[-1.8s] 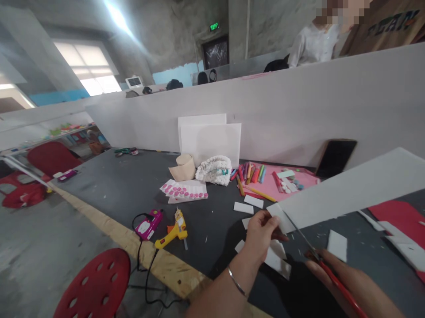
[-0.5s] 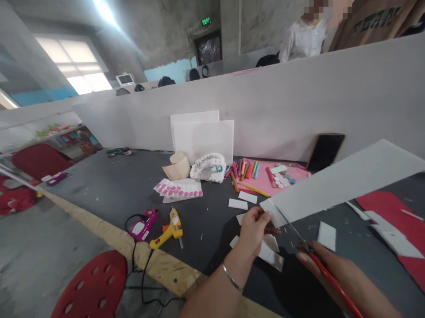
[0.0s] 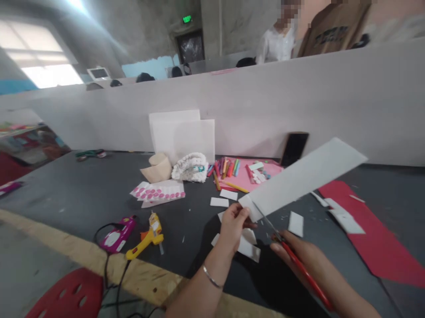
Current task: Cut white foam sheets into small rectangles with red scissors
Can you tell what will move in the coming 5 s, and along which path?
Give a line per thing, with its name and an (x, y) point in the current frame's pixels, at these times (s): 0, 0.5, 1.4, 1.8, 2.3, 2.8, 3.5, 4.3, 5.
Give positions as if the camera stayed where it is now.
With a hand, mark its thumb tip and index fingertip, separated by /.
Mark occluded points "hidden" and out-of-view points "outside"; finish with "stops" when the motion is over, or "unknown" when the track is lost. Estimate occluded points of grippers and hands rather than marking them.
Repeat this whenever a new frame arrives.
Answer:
red-handled scissors: (280, 239) (287, 245) (288, 244) (290, 244) (291, 244) (290, 245) (286, 241) (288, 242) (296, 232)
long white foam strip: (302, 178) (303, 180) (313, 181) (315, 182) (316, 183) (313, 186) (304, 190) (298, 195) (292, 198)
small white foam rectangle: (250, 208) (253, 206) (255, 208) (257, 209) (259, 210) (260, 211) (258, 213) (259, 213) (232, 200)
left hand: (236, 204)/(234, 206) (237, 202)/(233, 204) (240, 205)/(235, 209) (242, 206)/(236, 211) (245, 207)/(238, 212) (244, 208)/(238, 213) (242, 207)/(238, 214) (244, 209)/(239, 214) (213, 199)/(215, 195)
right hand: (255, 240)/(262, 246) (258, 239)/(266, 246) (257, 238)/(265, 246) (258, 237)/(267, 248) (258, 235)/(267, 247) (257, 235)/(267, 247) (254, 231)/(268, 249) (254, 230)/(267, 247) (271, 215)/(261, 227)

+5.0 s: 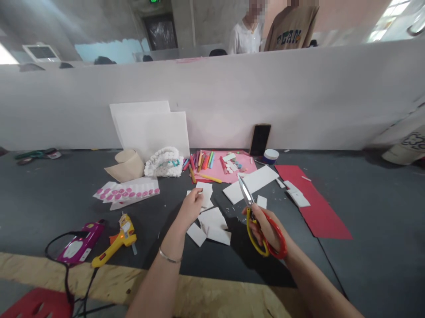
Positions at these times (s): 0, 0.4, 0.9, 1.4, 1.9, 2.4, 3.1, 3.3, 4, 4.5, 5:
red-handled scissors: (254, 212) (256, 210) (262, 206) (276, 203) (278, 205) (279, 207) (283, 209) (281, 209) (276, 210) stops
long white foam strip: (251, 184) (251, 184) (253, 184) (251, 175) (271, 176) (279, 177) (295, 174) (295, 174) (286, 170) (281, 175) (280, 176)
small white foam rectangle: (205, 192) (203, 199) (223, 193) (230, 192) (246, 202) (241, 199) (243, 200) stops
left hand: (187, 193)/(189, 189) (183, 192)/(186, 195) (205, 185)/(206, 188) (212, 181)/(211, 186) (221, 192)/(221, 193) (222, 195)/(218, 199) (225, 196)/(223, 197) (225, 197)/(224, 198) (226, 197)/(220, 201) (229, 200)/(216, 187) (238, 212)/(219, 186)
right hand: (235, 201)/(228, 212) (235, 200)/(229, 208) (242, 194)/(233, 203) (249, 191)/(247, 198) (241, 197)/(243, 199) (244, 196)/(248, 200) (246, 198)/(254, 197) (243, 200)/(253, 196) (239, 201)/(246, 196) (238, 200)/(244, 194) (238, 200)/(241, 191)

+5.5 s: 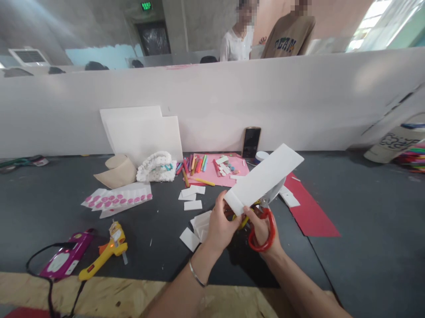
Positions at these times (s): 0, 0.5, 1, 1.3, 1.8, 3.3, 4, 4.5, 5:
red-handled scissors: (264, 210) (266, 210) (266, 209) (263, 210) (267, 209) (252, 209) (255, 221) stops
long white foam strip: (264, 178) (269, 179) (266, 178) (261, 178) (262, 180) (218, 156) (239, 158) (253, 166) (253, 167)
small white foam rectangle: (234, 202) (238, 200) (237, 201) (234, 203) (235, 205) (201, 187) (213, 190) (220, 193) (220, 194)
left hand: (228, 211)/(211, 190) (217, 199)/(217, 192) (215, 198)/(216, 193) (214, 197)/(210, 189) (213, 198)/(210, 191) (186, 188)/(186, 188) (198, 190)/(197, 190) (205, 193)/(205, 191) (205, 193)/(204, 190)
right hand: (229, 203)/(232, 194) (234, 200)/(234, 199) (231, 201)/(232, 197) (228, 203)/(231, 194) (232, 200)/(234, 199) (233, 204)/(226, 204) (229, 224)/(230, 220) (229, 223)/(229, 224) (229, 226)/(231, 227)

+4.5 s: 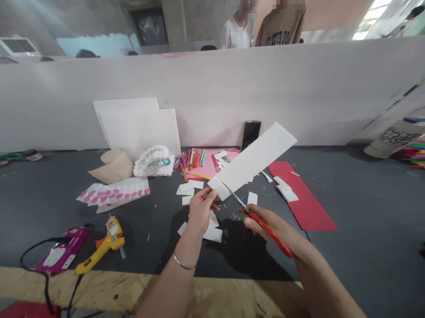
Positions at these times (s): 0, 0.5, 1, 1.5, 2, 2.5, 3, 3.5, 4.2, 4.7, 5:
long white foam strip: (252, 160) (252, 161) (250, 163) (252, 165) (251, 165) (256, 166) (257, 166) (256, 168) (260, 171) (262, 170) (253, 180)
left hand: (203, 188)/(203, 186) (202, 188)/(202, 185) (202, 188)/(202, 186) (203, 189)/(203, 187) (203, 189)/(204, 188) (207, 191)/(207, 191) (206, 190)/(206, 191) (206, 190)/(206, 190) (209, 193)/(209, 193) (208, 192)/(208, 193) (206, 193)/(203, 186)
right hand: (227, 218)/(227, 219) (227, 220)/(229, 221) (220, 215)/(229, 222) (220, 216)/(228, 221) (217, 213)/(225, 220) (218, 213)/(227, 219) (221, 216)/(227, 220) (221, 215)/(228, 222) (219, 212)/(224, 219) (218, 210)/(229, 222) (222, 203)/(225, 215)

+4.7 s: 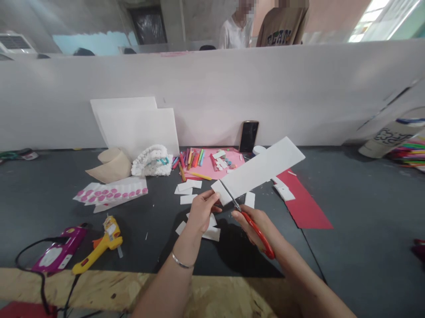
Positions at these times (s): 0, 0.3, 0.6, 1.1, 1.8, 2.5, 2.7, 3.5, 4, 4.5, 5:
red-handled scissors: (243, 213) (244, 210) (244, 207) (244, 206) (266, 197) (274, 197) (269, 199) (267, 200) (268, 203) (262, 204) (262, 204)
long white foam strip: (259, 170) (249, 179) (249, 179) (249, 179) (253, 179) (239, 167) (243, 181) (254, 177) (259, 176) (260, 173) (261, 173)
small white foam rectangle: (221, 193) (221, 194) (224, 193) (229, 191) (236, 188) (228, 189) (231, 205) (230, 203) (231, 205) (231, 202) (230, 197)
small white foam rectangle: hidden hidden (219, 201) (205, 201) stops
left hand: (206, 191)/(206, 193) (204, 192)/(201, 185) (200, 197)/(201, 189) (187, 192)/(187, 194) (217, 181)/(217, 181) (207, 180)/(206, 181) (209, 191)/(207, 192) (207, 194)/(202, 196) (209, 196)/(207, 190) (207, 193)/(206, 187) (216, 196)/(216, 192)
right hand: (215, 209)/(226, 221) (219, 202)/(222, 214) (221, 199)/(221, 209) (223, 198)/(220, 207) (251, 184)/(235, 192) (244, 186)/(245, 187) (233, 191)/(240, 187) (231, 194)/(236, 192) (230, 196)/(239, 189) (223, 199)/(232, 190) (225, 197)/(230, 190)

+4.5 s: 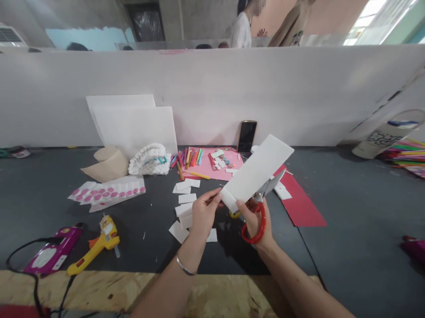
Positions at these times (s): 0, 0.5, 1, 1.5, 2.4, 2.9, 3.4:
red-handled scissors: (259, 202) (259, 203) (275, 197) (277, 199) (278, 199) (259, 201) (253, 204)
long white foam strip: (258, 172) (259, 172) (252, 183) (258, 181) (259, 181) (249, 177) (246, 178)
small white foam rectangle: (229, 201) (228, 196) (224, 198) (224, 197) (224, 197) (219, 194) (226, 197)
left hand: (205, 192)/(204, 186) (214, 195)/(214, 191) (213, 195)/(212, 197) (211, 194)/(210, 196) (210, 193)/(209, 197) (204, 191)/(204, 190) (214, 197)/(209, 200)
right hand: (221, 198)/(229, 189) (223, 196)/(228, 189) (242, 187)/(246, 186) (241, 190)/(251, 188) (242, 190)/(252, 188) (225, 195)/(235, 190) (220, 198)/(226, 186)

